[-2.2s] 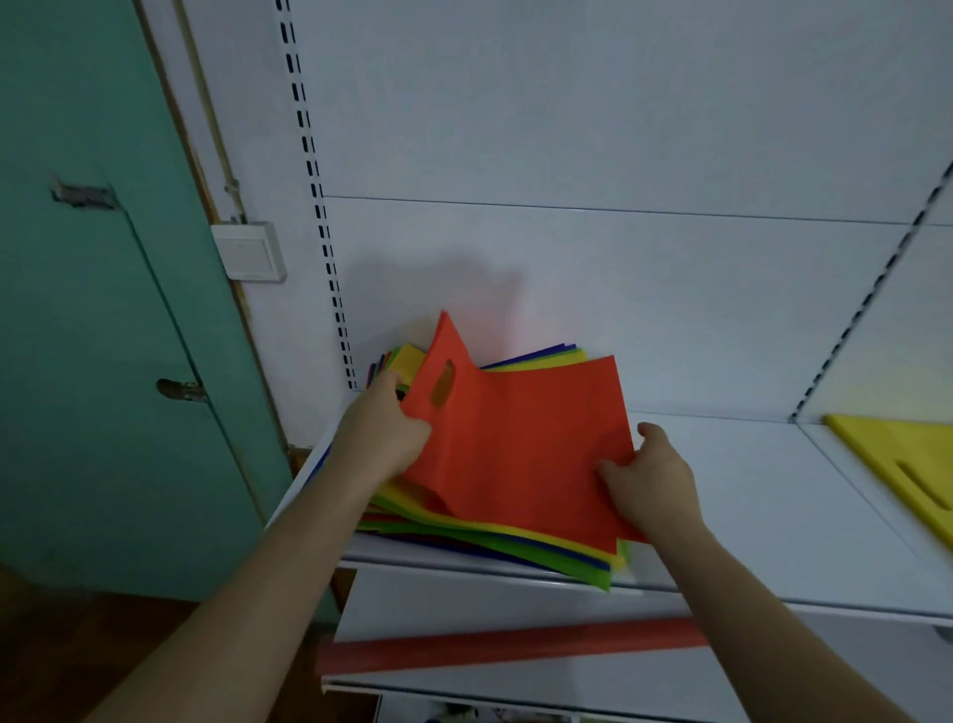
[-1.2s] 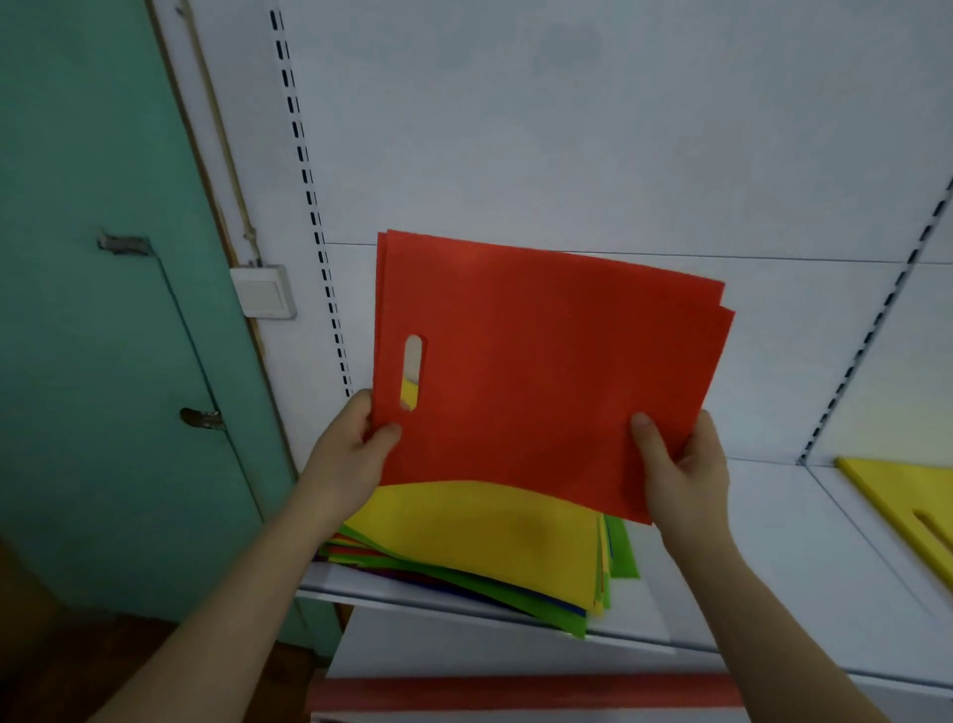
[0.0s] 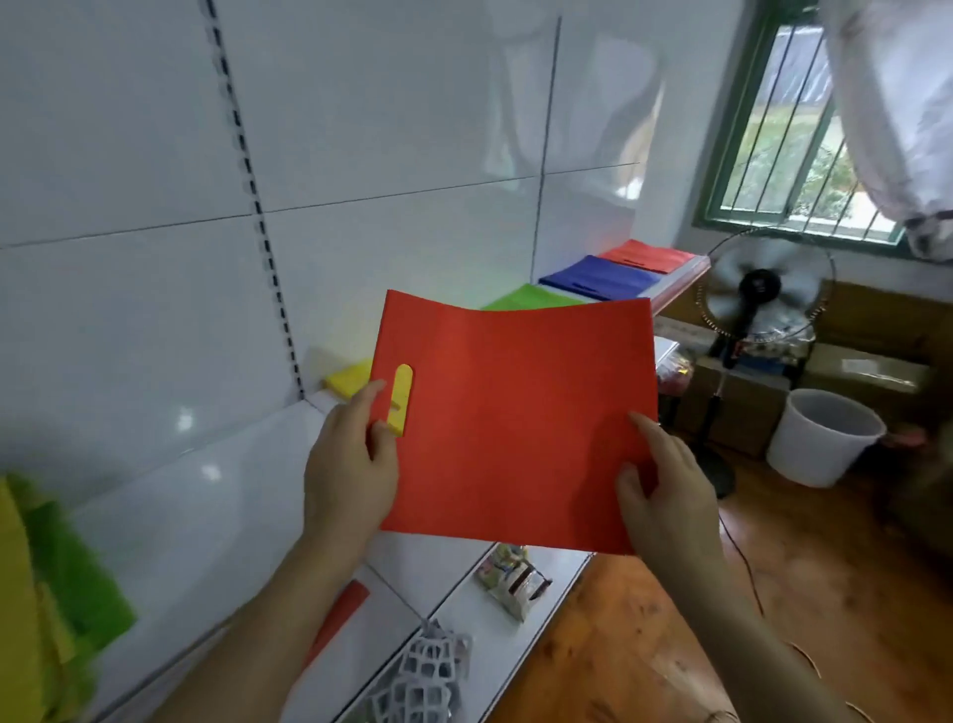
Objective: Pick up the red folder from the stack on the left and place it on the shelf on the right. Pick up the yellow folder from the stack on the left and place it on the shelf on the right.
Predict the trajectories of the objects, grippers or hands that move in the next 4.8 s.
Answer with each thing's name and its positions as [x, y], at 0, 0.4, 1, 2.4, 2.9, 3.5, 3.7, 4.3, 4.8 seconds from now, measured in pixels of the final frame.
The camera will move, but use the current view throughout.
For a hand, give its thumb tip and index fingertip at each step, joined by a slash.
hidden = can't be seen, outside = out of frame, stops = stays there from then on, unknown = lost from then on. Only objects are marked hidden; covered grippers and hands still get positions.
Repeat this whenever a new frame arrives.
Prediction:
red folder: [514, 425] [710, 375] [749, 304] [692, 241] [665, 242] [663, 244] [665, 243] [676, 239] hidden
left hand: [379, 426]/[381, 384] [579, 367]/[584, 330] [656, 298]/[659, 274] [643, 256]/[637, 248] [626, 265]/[617, 263] [631, 268]/[623, 277] [631, 265]/[618, 271] [640, 276]/[617, 276] [671, 343]/[653, 355]
right hand: [631, 469]/[634, 417] [795, 429]/[811, 384] [818, 342]/[840, 309] [726, 250]/[722, 242] [668, 251]/[661, 245] [657, 261]/[651, 260] [658, 257]/[651, 255] [653, 264]/[630, 259] [656, 322]/[618, 318]

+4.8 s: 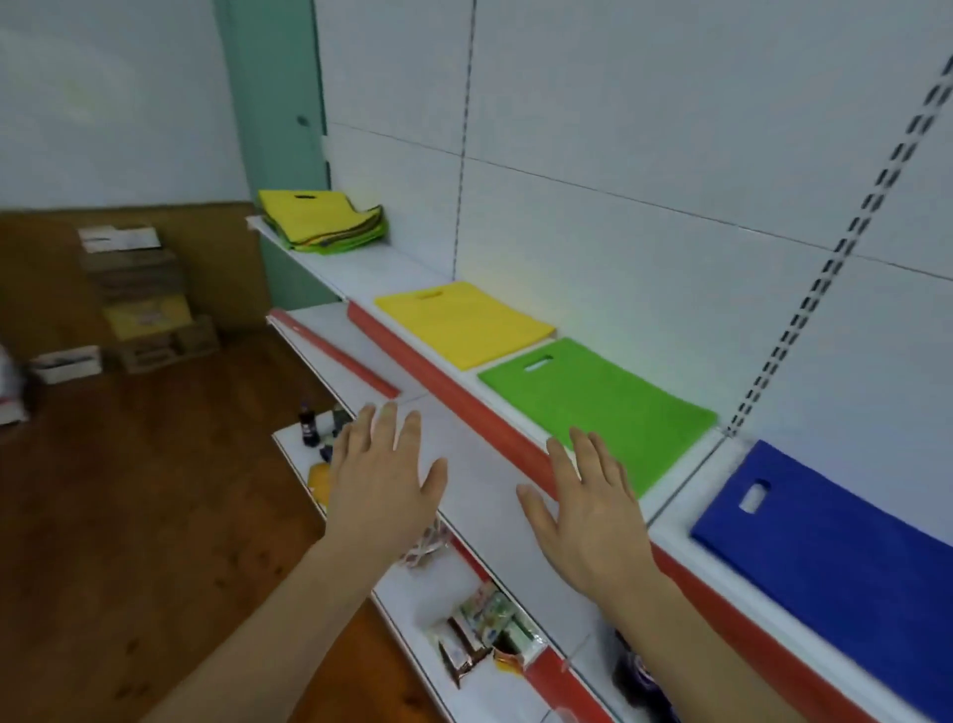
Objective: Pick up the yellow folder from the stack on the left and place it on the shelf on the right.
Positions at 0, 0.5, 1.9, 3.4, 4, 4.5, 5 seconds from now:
yellow folder: [313, 213] [313, 213] [313, 213] [319, 213] [312, 214] [323, 176] [325, 180]
left hand: [441, 462]/[411, 423] [305, 354]/[277, 327] [253, 224]/[250, 215] [296, 202]/[305, 206] [299, 196]/[301, 196] [298, 179]/[301, 182] [316, 182]/[326, 181]
right hand: [526, 486]/[556, 454] [365, 363]/[390, 352] [284, 231]/[308, 231] [332, 240]/[354, 248] [338, 246]/[343, 245] [339, 219]/[341, 213] [326, 217]/[330, 205]

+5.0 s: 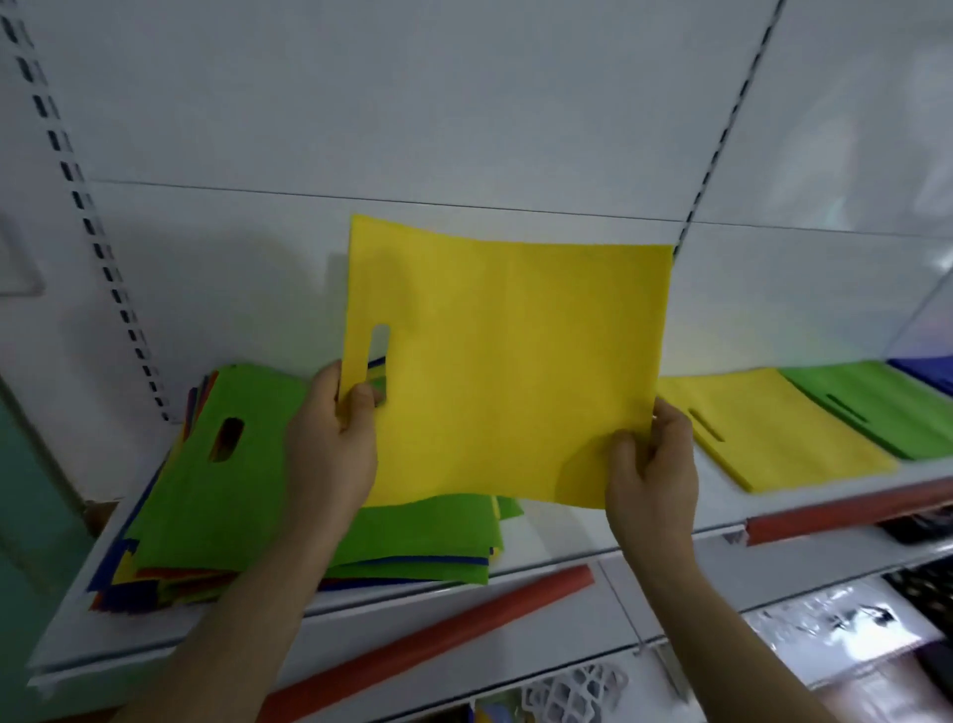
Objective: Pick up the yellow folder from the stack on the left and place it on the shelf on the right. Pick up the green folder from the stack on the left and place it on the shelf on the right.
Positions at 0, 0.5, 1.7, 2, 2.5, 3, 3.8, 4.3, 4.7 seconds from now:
yellow folder: [503, 370] outside [859, 412] [819, 420] [804, 420] [715, 420] stops
left hand: [361, 385]/[366, 366] [626, 411]/[630, 402] [698, 442]/[684, 418] [706, 452]/[674, 445] [719, 449]/[677, 454] [736, 447]/[685, 436] [655, 630]/[573, 599] [445, 647]/[363, 625] [315, 537]/[238, 519]
right hand: [631, 440]/[640, 414] [941, 538]/[932, 503] [858, 454]/[836, 424] [825, 454]/[818, 440] [818, 446]/[805, 430] [818, 444]/[798, 423] [738, 576]/[694, 509] [542, 573]/[530, 513] [429, 502]/[433, 452]

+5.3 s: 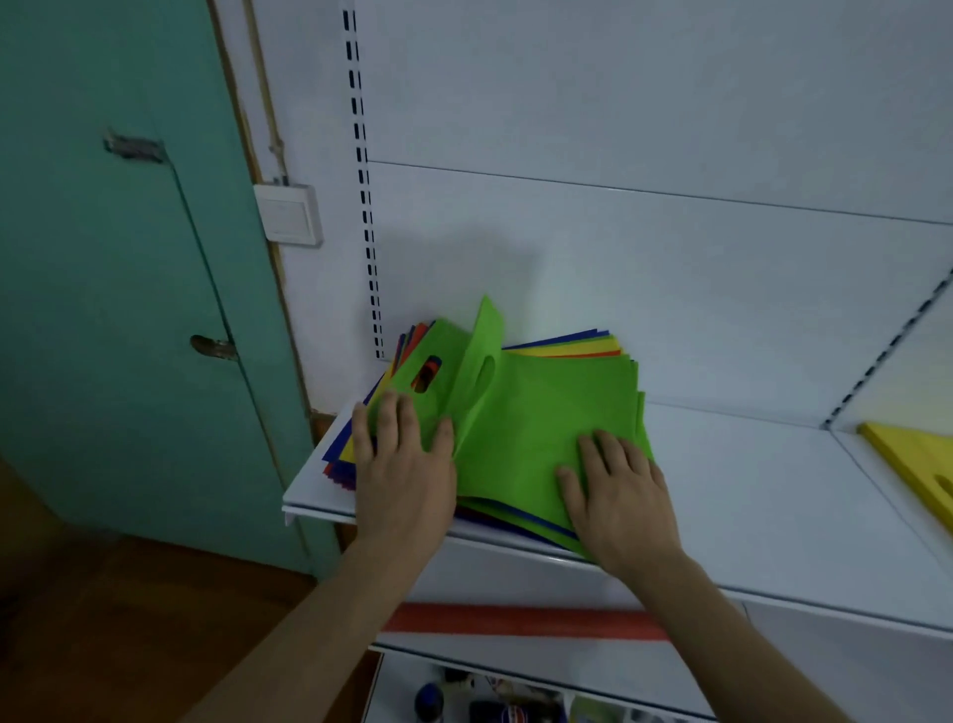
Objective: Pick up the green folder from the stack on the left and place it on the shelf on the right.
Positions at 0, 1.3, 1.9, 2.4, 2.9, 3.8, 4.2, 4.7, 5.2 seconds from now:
green folder: [529, 425] [548, 421] [596, 361] [675, 352] outside outside outside outside outside
left hand: [446, 466]/[441, 426] [467, 390]/[467, 376] [462, 385]/[468, 383] [514, 368]/[514, 385] [822, 450]/[812, 398] outside outside outside outside
right hand: [564, 471]/[589, 451] [656, 467]/[656, 462] [688, 430]/[690, 436] [814, 450]/[859, 434] outside outside outside outside outside

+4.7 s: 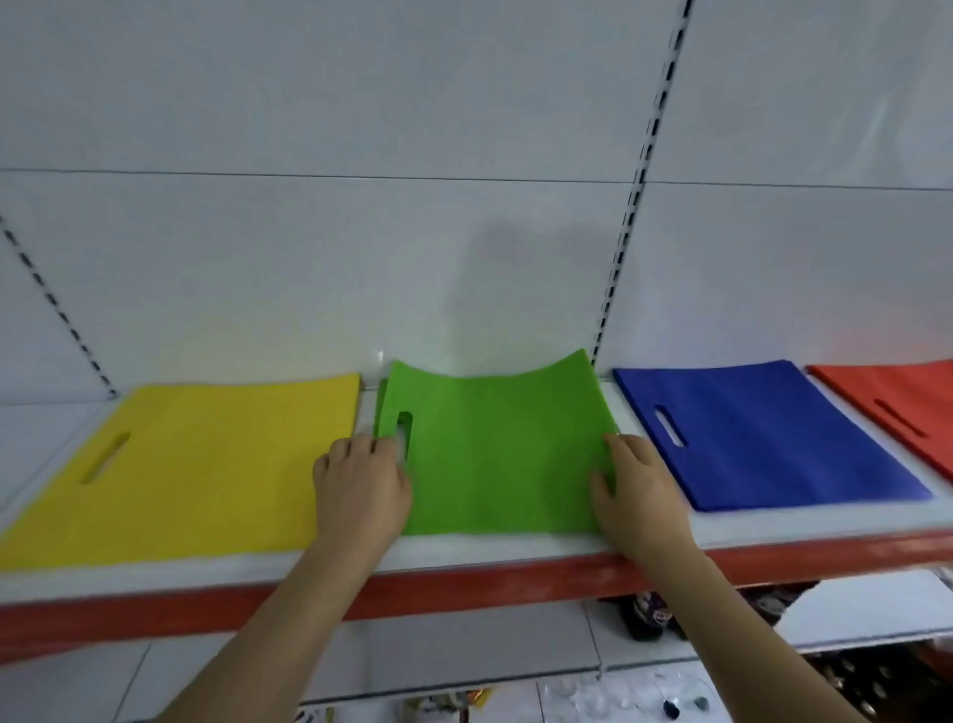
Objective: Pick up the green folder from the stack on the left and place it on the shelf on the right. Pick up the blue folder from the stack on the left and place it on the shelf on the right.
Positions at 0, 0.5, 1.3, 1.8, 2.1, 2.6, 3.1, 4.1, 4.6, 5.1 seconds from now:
green folder: [499, 450] [495, 446] [380, 440] stops
left hand: [392, 475]/[388, 460] [410, 469]/[386, 468] [333, 482]/[297, 458] outside outside outside outside outside outside outside
right hand: [603, 482]/[611, 454] [565, 475]/[593, 463] [469, 485]/[495, 446] [53, 616]/[147, 540] outside outside outside outside outside outside

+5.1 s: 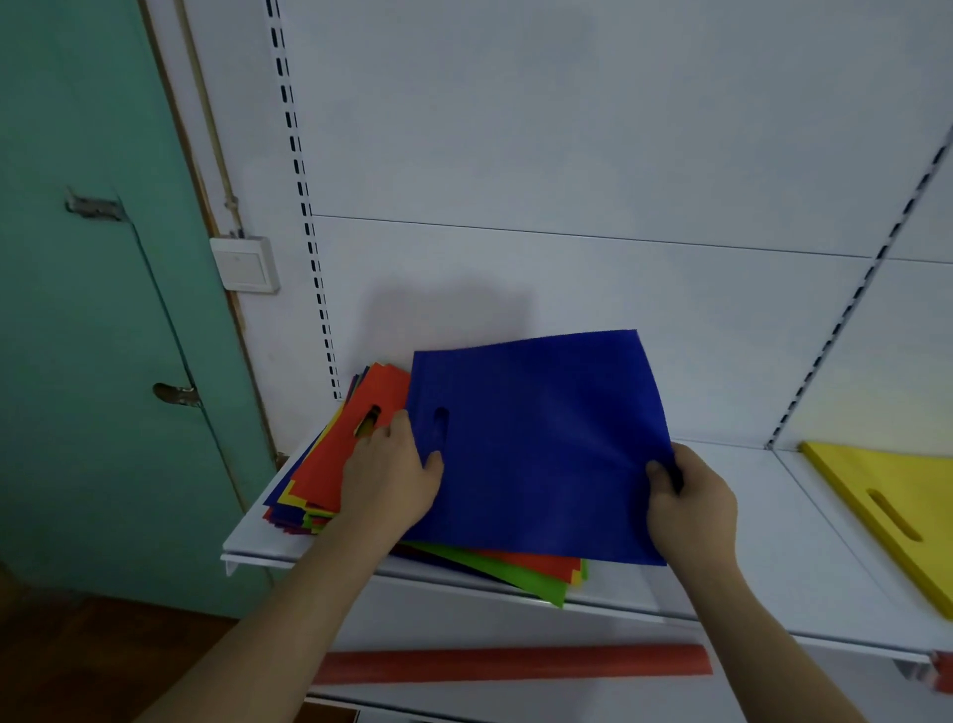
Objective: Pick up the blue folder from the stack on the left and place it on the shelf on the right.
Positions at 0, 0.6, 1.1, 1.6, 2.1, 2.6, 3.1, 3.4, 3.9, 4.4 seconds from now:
blue folder: [536, 447] [558, 383] [564, 398] [650, 482] outside outside outside outside outside outside
left hand: [436, 450]/[411, 428] [451, 405]/[454, 386] [441, 411]/[451, 413] [510, 421]/[512, 417] [946, 620]/outside outside outside outside outside outside
right hand: [665, 476]/[648, 474] [660, 453]/[665, 445] [676, 450]/[683, 456] [838, 577]/[892, 519] outside unknown

